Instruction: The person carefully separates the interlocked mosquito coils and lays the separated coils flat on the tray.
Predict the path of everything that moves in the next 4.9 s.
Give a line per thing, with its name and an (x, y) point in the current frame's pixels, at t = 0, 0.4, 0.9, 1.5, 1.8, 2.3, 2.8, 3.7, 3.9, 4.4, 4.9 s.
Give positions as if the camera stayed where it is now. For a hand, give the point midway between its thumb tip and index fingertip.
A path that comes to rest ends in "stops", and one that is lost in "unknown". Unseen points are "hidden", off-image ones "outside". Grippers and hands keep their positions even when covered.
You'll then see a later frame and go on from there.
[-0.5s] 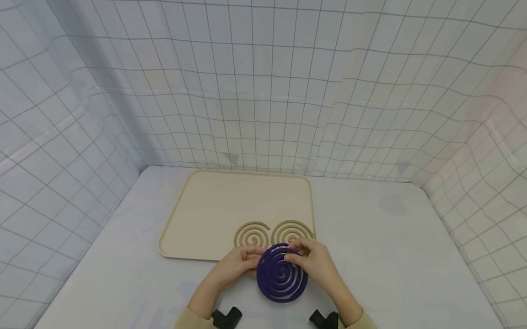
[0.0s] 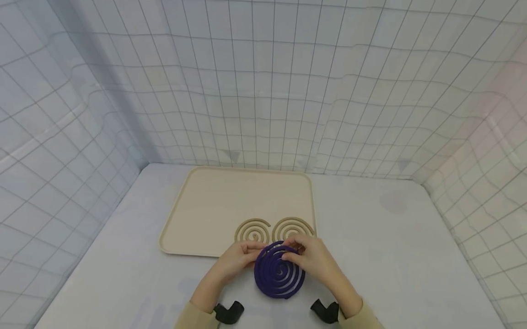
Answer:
purple spiral mosquito coil: (278, 271) (277, 268) (278, 263) (276, 251) (273, 246) (266, 238) (256, 227) (255, 203) stops
purple spiral mosquito coil: (281, 269) (279, 266) (281, 260) (282, 246) (285, 240) (290, 232) (294, 227) (297, 225) (298, 224) (300, 223) (300, 216)
left hand: (259, 250) (258, 247) (257, 246) (249, 240) (246, 239) (239, 237) (230, 226) (231, 204) (231, 203) (233, 202) (252, 205)
right hand: (274, 252) (276, 251) (281, 243) (287, 239) (291, 235) (297, 229) (303, 224) (306, 222) (307, 221) (309, 219) (309, 212)

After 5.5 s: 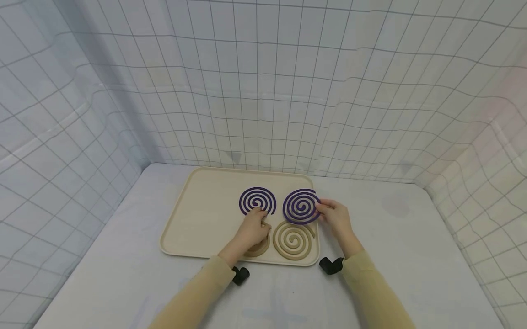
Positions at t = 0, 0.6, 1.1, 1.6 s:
right hand: (309, 203) (307, 201) (304, 202) (298, 206)

